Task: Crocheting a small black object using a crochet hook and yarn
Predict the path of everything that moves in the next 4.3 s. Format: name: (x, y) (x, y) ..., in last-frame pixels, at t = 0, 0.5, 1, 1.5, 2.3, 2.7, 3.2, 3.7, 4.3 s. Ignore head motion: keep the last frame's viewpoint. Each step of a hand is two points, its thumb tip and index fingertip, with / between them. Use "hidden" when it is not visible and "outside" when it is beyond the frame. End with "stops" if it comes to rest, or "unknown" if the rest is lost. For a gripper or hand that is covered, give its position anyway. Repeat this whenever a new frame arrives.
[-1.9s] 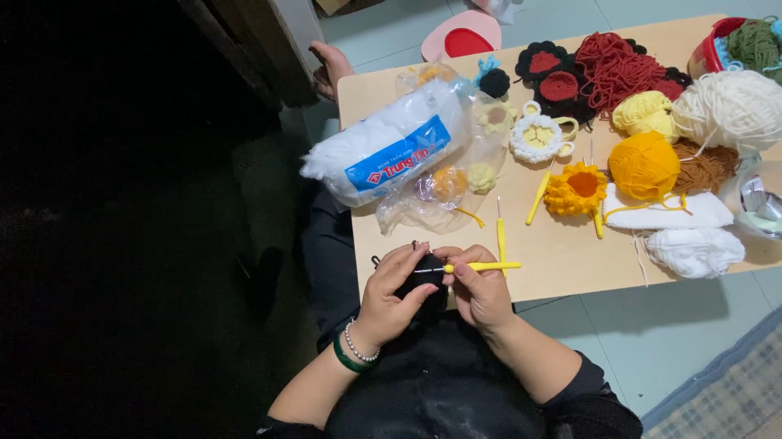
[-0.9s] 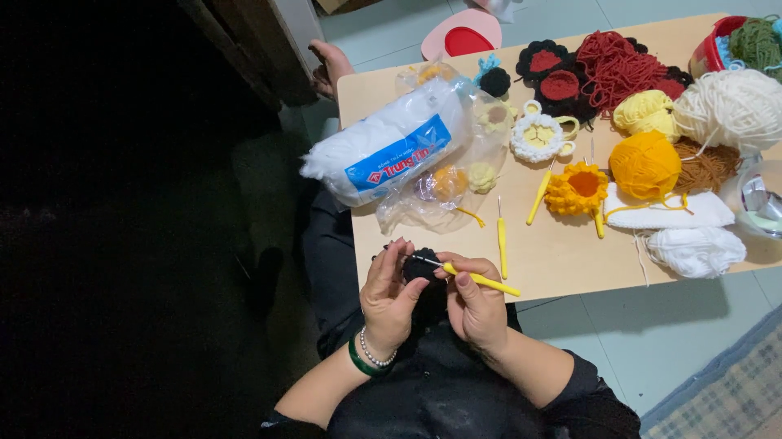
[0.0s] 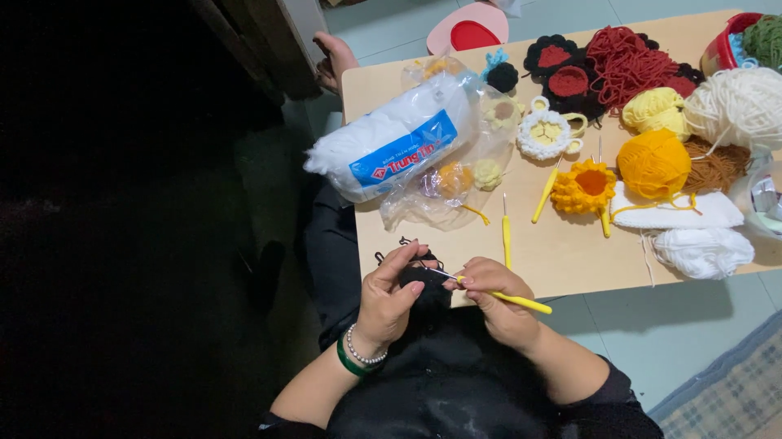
yellow crochet hook: (501, 295) (498, 268) (479, 272) (508, 249) (513, 283) (469, 288) (473, 292) (460, 275) (463, 278)
left hand: (425, 285)/(412, 243) (433, 291)/(432, 263) (433, 284)/(433, 262) (437, 286)/(432, 257) (426, 280)/(426, 253) (430, 283)/(427, 248) (428, 292)/(423, 248) (436, 297)/(431, 251) (426, 293)/(433, 255)
right hand: (465, 291)/(460, 287) (479, 272)/(473, 271) (467, 269)/(458, 273) (495, 242)/(482, 256) (476, 268)/(470, 265) (442, 281)/(442, 277) (444, 293)/(451, 296) stops

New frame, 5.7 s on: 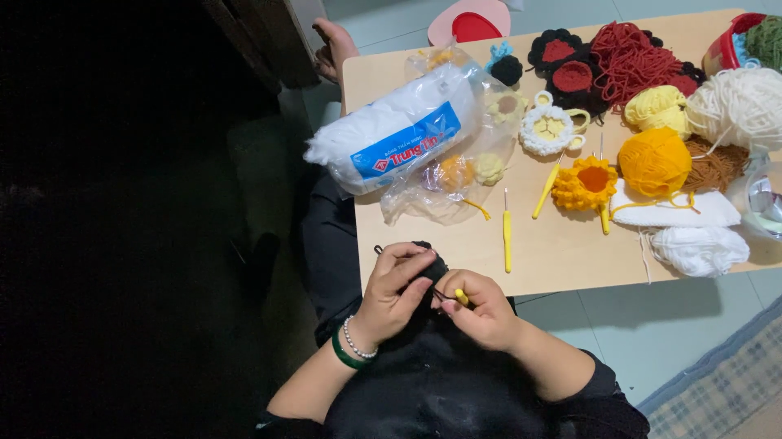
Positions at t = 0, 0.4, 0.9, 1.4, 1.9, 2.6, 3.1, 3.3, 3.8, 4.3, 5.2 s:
small black crochet piece: (426, 267) (423, 268) (415, 253) (398, 247) (428, 246) (433, 245) (426, 245) (432, 251) (421, 263) (412, 260) (411, 268)
yellow crochet hook: (461, 296) (499, 265) (447, 236) (460, 245) stops
purple thread snips: hidden hidden hidden hidden hidden hidden hidden hidden (671, 137) (584, 166) hidden
left hand: (425, 278)/(430, 252) (420, 280)/(428, 248) (406, 262)/(411, 233) (395, 255)/(389, 223) (424, 254)/(426, 231) (436, 255)/(436, 226) (434, 261)/(429, 224) (442, 268)/(437, 230) (422, 282)/(428, 242) (421, 278)/(412, 239) (417, 277)/(406, 242)
right hand: (440, 301)/(447, 309) (471, 272)/(465, 265) (460, 253)/(454, 237) (583, 218)/(584, 212) (621, 244)/(623, 238) (691, 187)/(697, 171) (629, 149)/(630, 139) (643, 153)/(639, 134) (727, 132)/(723, 124) (612, 136)/(600, 152) (431, 275)/(428, 272)

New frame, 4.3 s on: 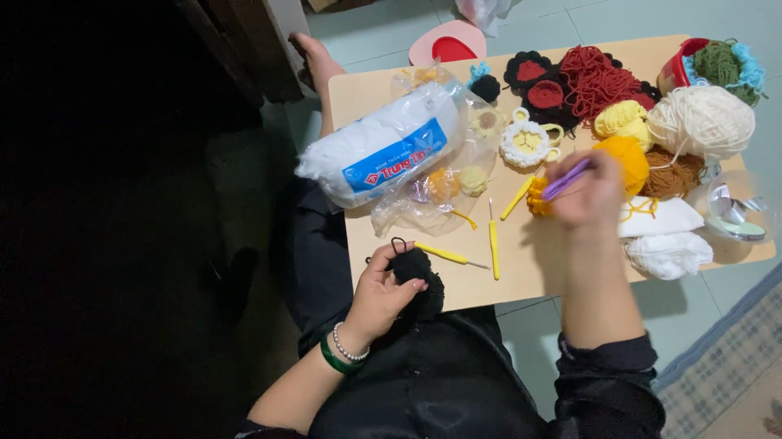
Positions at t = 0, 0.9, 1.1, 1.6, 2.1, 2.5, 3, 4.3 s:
small black crochet piece: (411, 266) (410, 273) (411, 275) (411, 270) (417, 277) (421, 286) (420, 289) (414, 295)
purple thread snips: (568, 178) hidden hidden (459, 318) (467, 331) (439, 303) (437, 305) (429, 300)
left hand: (420, 284)/(410, 246) (417, 282)/(406, 249) (411, 282)/(406, 250) (398, 271)/(388, 272) (418, 295)/(399, 277) (417, 300)/(409, 290) (420, 304)/(411, 292) (424, 309)/(424, 290)
right hand: (592, 152)/(582, 166) (429, 280)/(427, 277) (434, 281)/(431, 279) (443, 288)/(437, 280) (469, 316)/(446, 321) (442, 301)/(436, 302) (439, 301)/(441, 304) (431, 301)/(441, 300)

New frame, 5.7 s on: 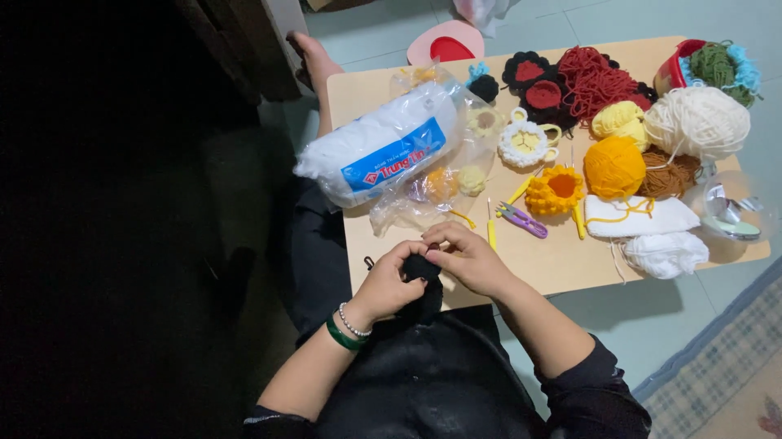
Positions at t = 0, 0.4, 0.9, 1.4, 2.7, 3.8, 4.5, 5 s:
small black crochet piece: (420, 267) (426, 254) (421, 245) (422, 247) (418, 250) (422, 259) stops
left hand: (425, 284)/(428, 252) (433, 275)/(436, 243) (422, 250)/(426, 246) (427, 251)/(430, 245) (420, 267)/(408, 234) (426, 278)/(421, 237) (431, 277)/(428, 253) (431, 294)/(416, 247)
right hand: (428, 256)/(424, 245) (444, 233)/(442, 241) (431, 245)/(425, 252) (436, 244)/(433, 254) (452, 254)/(454, 232) (440, 251)/(430, 246) (450, 237)/(431, 263) (428, 264)/(432, 240)

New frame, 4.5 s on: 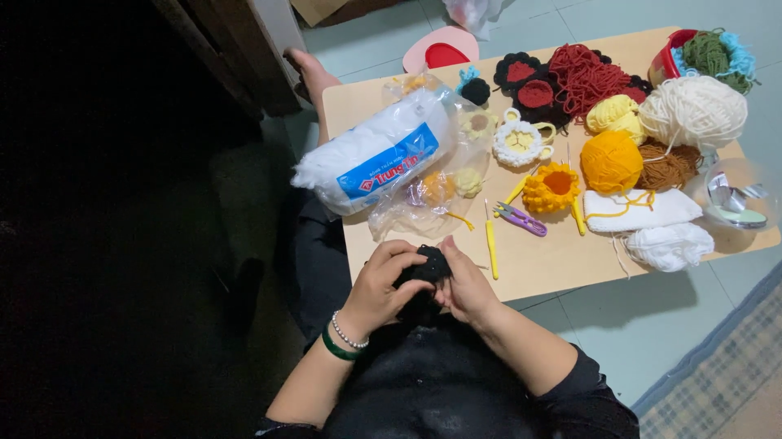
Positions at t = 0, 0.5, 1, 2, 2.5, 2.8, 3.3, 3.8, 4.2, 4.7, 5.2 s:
small black crochet piece: (426, 266) (425, 268) (421, 260) (417, 268) (417, 270) (413, 270) (414, 275) (391, 270) (389, 267) (394, 276) (410, 280)
yellow crochet hook: (433, 248) (433, 248) (433, 248) (433, 248) (433, 248) (433, 248) (433, 248) (433, 248) (452, 247) (463, 230) (481, 263)
left hand: (430, 280)/(426, 256) (431, 297)/(414, 251) (418, 268)/(410, 243) (424, 285)/(413, 243) (419, 284)/(410, 262) (415, 283)/(411, 266) (418, 288)/(421, 263) (396, 286)/(386, 250) (387, 278)/(389, 247) (400, 292)/(397, 257) (414, 298)/(406, 261)
right hand: (449, 240)/(432, 266) (428, 268)/(432, 244) (426, 270)/(428, 239) (426, 286)/(425, 241) (418, 287)/(436, 270) (429, 280)/(440, 281) (432, 271)/(437, 271) (485, 241)/(485, 236) (466, 260)/(466, 248) (480, 253)/(480, 241) (478, 281)/(455, 279)

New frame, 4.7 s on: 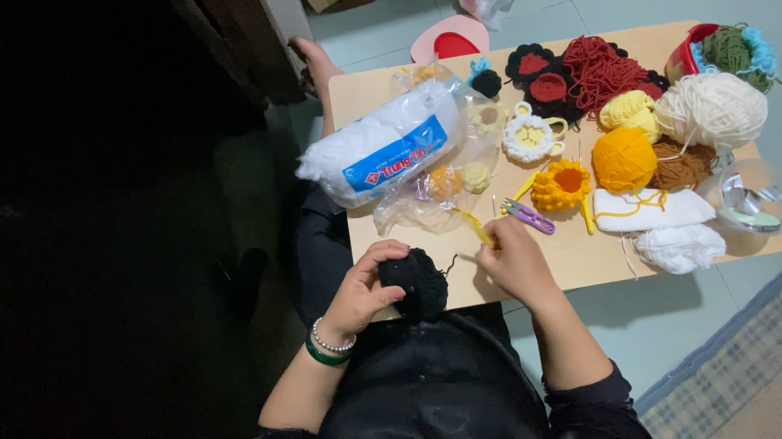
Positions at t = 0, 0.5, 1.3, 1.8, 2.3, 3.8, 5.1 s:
small black crochet piece: (400, 272) (415, 276) (416, 279) (416, 280) (417, 282) (420, 288) (420, 291)
yellow crochet hook: (480, 232) (519, 279) (482, 297) (495, 294) (489, 296) (492, 281) (481, 278)
left hand: (405, 289)/(403, 252) (419, 295)/(412, 257) (417, 297)/(413, 260) (415, 295)/(412, 258) (419, 298)/(418, 260) (416, 302)/(418, 264) (413, 298)/(415, 283)
right hand: (486, 250)/(487, 237) (485, 279)/(462, 277) (449, 295)/(442, 291) (468, 296)/(456, 292) (455, 298)/(448, 294) (462, 291)/(453, 292) (456, 290)/(449, 291)

